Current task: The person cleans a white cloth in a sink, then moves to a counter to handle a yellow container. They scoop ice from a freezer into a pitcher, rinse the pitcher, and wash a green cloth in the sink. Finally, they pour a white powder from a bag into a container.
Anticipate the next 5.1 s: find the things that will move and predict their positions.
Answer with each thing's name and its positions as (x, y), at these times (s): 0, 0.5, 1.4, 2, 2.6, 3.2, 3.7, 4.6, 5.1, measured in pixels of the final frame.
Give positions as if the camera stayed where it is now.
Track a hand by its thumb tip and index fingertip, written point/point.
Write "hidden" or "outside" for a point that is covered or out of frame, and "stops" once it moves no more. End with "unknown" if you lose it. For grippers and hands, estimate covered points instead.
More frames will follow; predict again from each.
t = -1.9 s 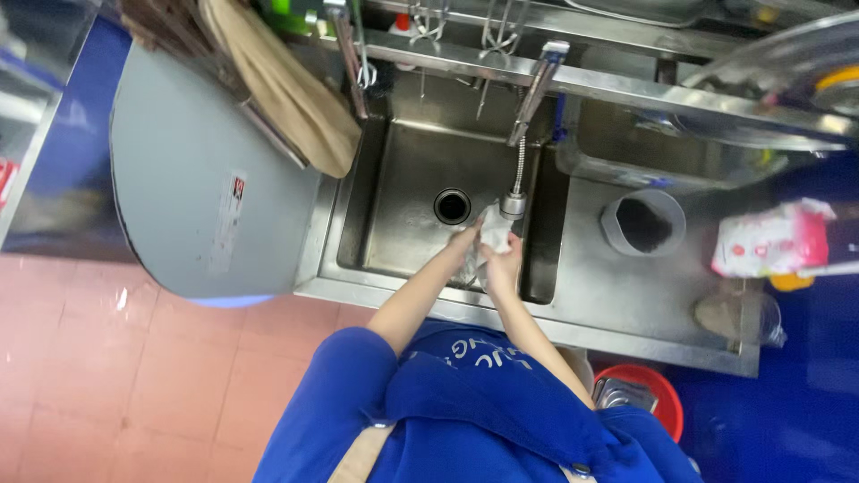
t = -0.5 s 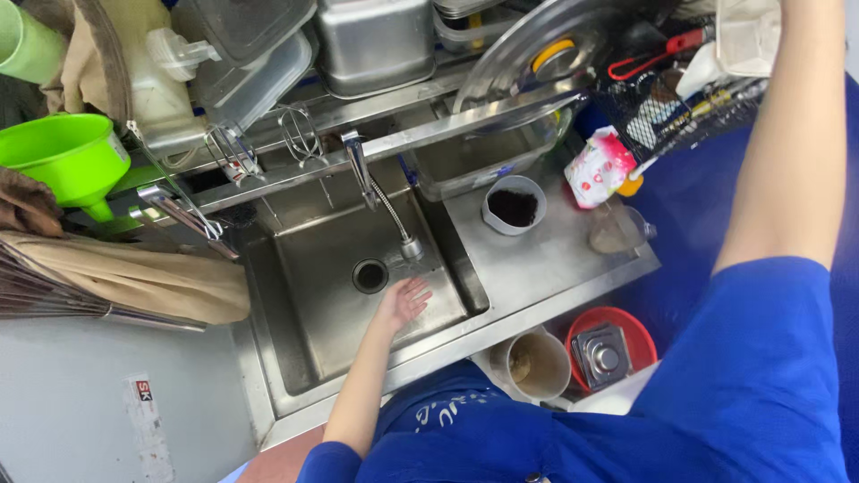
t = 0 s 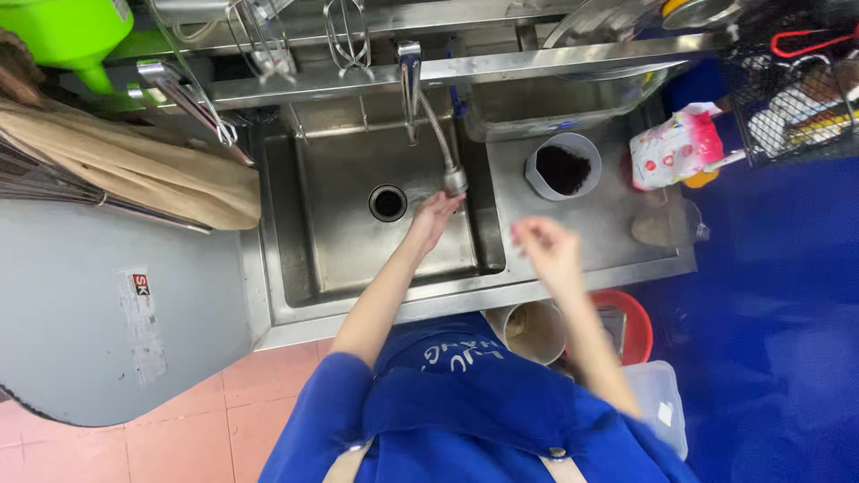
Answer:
flexible metal faucet hose with spray head: (454, 176) (522, 102) hidden hidden hidden hidden hidden hidden hidden
left hand: (448, 184)/(458, 183) (516, 159)/(517, 149) (285, 431)/(291, 437) outside outside outside outside outside outside
right hand: (525, 231)/(522, 229) (523, 291)/(517, 287) (318, 422)/(315, 413) outside outside outside outside outside outside

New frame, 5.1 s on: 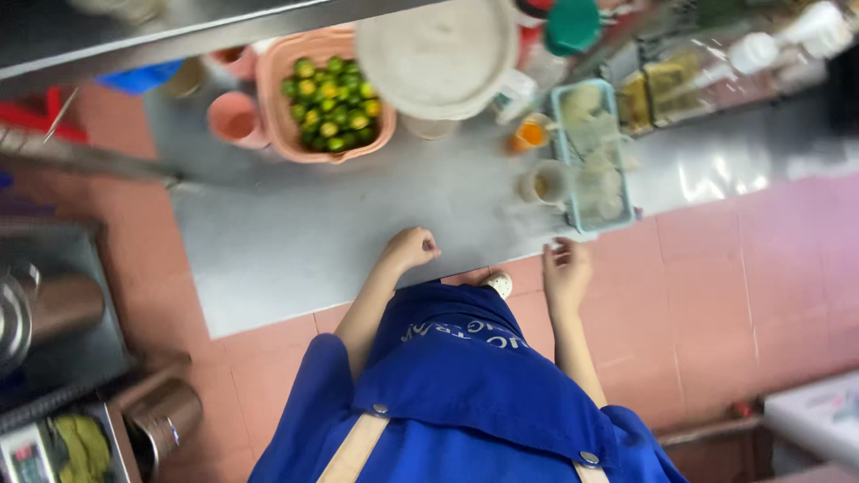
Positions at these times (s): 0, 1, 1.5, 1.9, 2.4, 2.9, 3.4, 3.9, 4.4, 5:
left hand: (438, 254)/(431, 250) (620, 348)/(621, 333) (703, 326)/(699, 312) outside outside outside outside outside outside outside
right hand: (545, 248)/(556, 242) (638, 399)/(639, 400) (755, 395)/(767, 399) (854, 377)/outside outside outside outside outside outside outside

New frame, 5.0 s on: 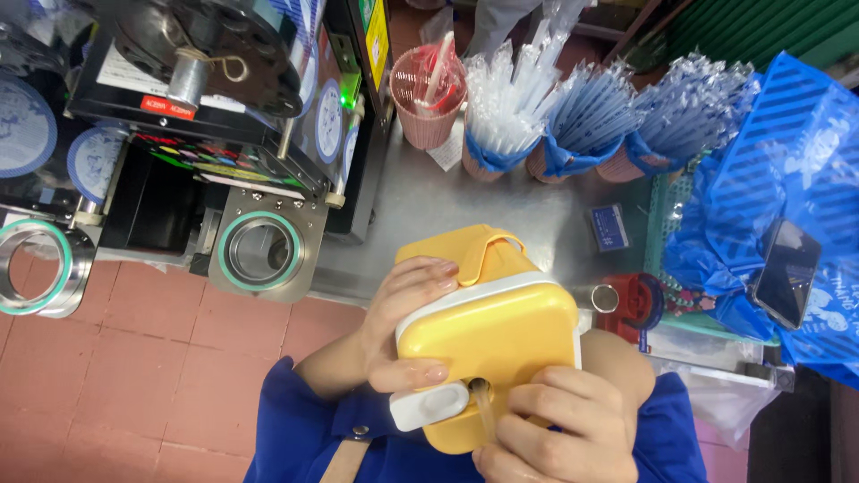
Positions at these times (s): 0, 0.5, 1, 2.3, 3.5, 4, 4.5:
yellow lidded drink container with straw: (486, 342) (489, 347) (495, 337) (473, 244) hidden hidden hidden
left hand: (446, 374)/(432, 356) (441, 376)/(428, 363) (456, 371)/(436, 339) (460, 283)/(439, 215) outside outside outside
right hand: (471, 440)/(484, 439) (464, 457)/(502, 446) (471, 441)/(489, 400) (500, 255)/(522, 236) (297, 353)/(303, 354) (43, 398)/(57, 405) outside

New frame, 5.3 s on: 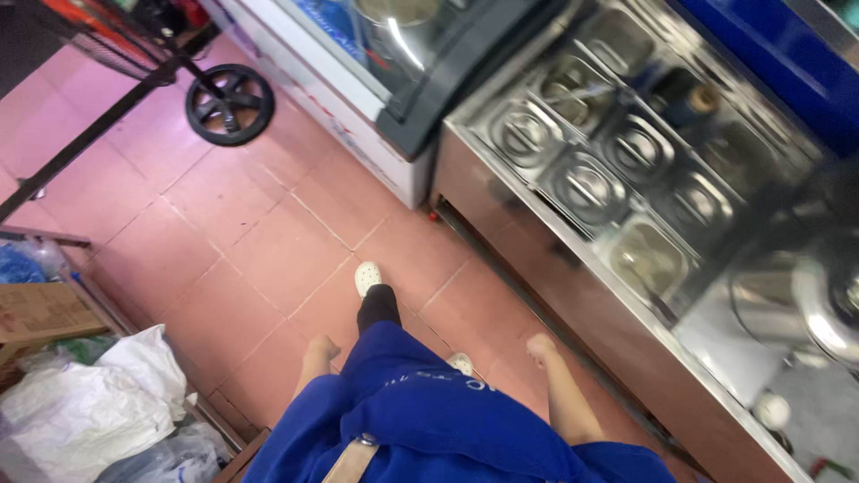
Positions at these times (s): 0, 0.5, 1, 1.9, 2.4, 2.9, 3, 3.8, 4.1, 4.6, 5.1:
left hand: (348, 345)/(338, 346) (304, 211)/(304, 212) (325, 118)/(324, 121) (352, 56)/(365, 11) (356, 55)/(367, 5) (358, 140)/(369, 104) (378, 191)/(400, 160) (437, 385)/(460, 381) (538, 481)/(554, 471) outside outside
right hand: (525, 342)/(523, 348) (390, 215)/(386, 221) (443, 73)/(440, 75) (403, 70)/(429, 42) (400, 65)/(428, 36) (382, 182)/(396, 184) (382, 238)/(399, 242) (407, 452)/(403, 459) outside outside outside

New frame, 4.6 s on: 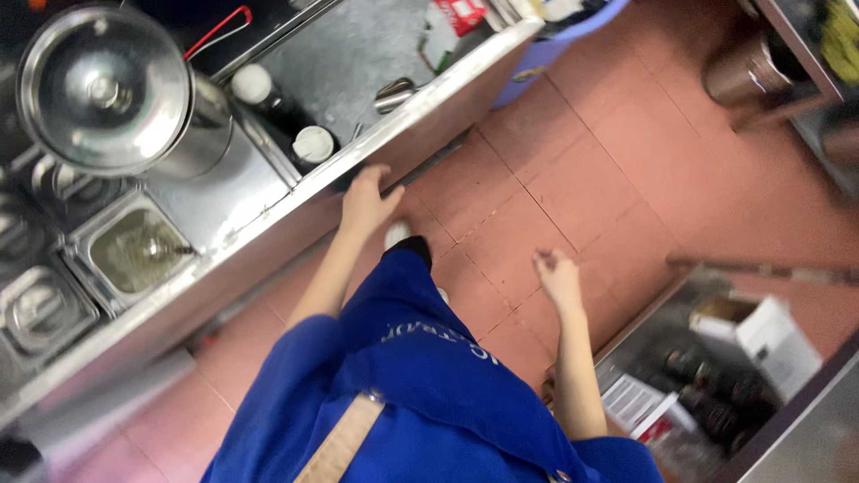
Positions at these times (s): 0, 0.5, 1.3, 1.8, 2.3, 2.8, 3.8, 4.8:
red-topped carton: (451, 24) (459, 30) (356, 91) (367, 128) (374, 134) stops
metal ice scoop: (395, 95) (395, 95) (392, 89) (394, 78) (423, 32) (387, 28) hidden (451, 15)
left hand: (404, 191)/(388, 170) (465, 54)/outside (378, 63)/(320, 54) (380, 111)/(328, 98) (385, 113)/(332, 107) stops
right hand: (535, 257)/(539, 253) (511, 129)/(521, 117) (409, 98)/(418, 92) (408, 81)/(436, 93) (417, 52)/(429, 60) (389, 38)/(398, 39) (344, 40)/(347, 24) (458, 34)/(477, 19)

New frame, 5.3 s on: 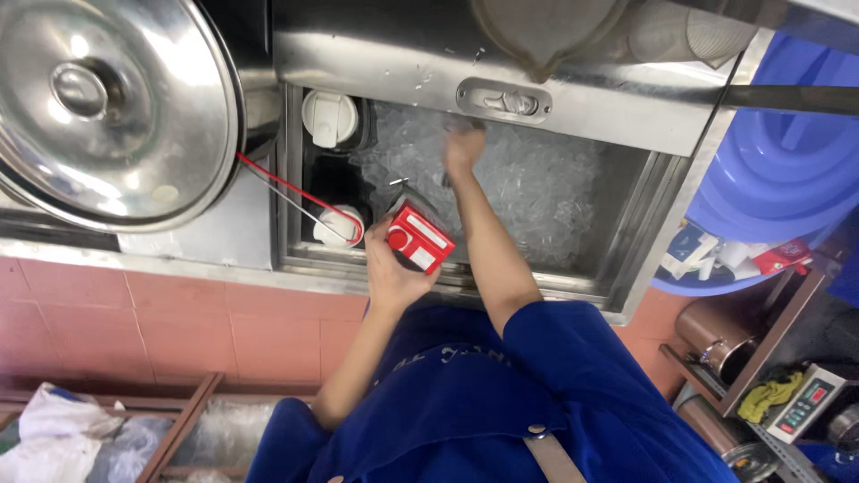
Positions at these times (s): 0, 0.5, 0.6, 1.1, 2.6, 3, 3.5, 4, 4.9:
red-topped carton: (417, 239) (412, 201) (408, 191) (396, 173) (439, 225) (439, 228) (438, 228) (443, 228) (433, 229)
metal ice scoop: (458, 127) (515, 155) (488, 143) (503, 162) (527, 231) (494, 168) (517, 188) (561, 241) (502, 192)
left hand: (438, 255)/(389, 216) (436, 219)/(385, 180) (430, 210)/(375, 171) (420, 196)/(378, 166) (437, 252)/(432, 196) (435, 259)/(430, 199) (433, 254)/(430, 197) (438, 254)/(439, 195) (435, 255)/(417, 198)
right hand: (456, 112)/(470, 94) (531, 158)/(528, 126) (507, 139)/(492, 117) (487, 150)/(482, 138) (502, 225)/(506, 221) (504, 99)/(500, 102) (508, 169)/(502, 178) (542, 225)/(555, 220) (506, 171)/(497, 182)

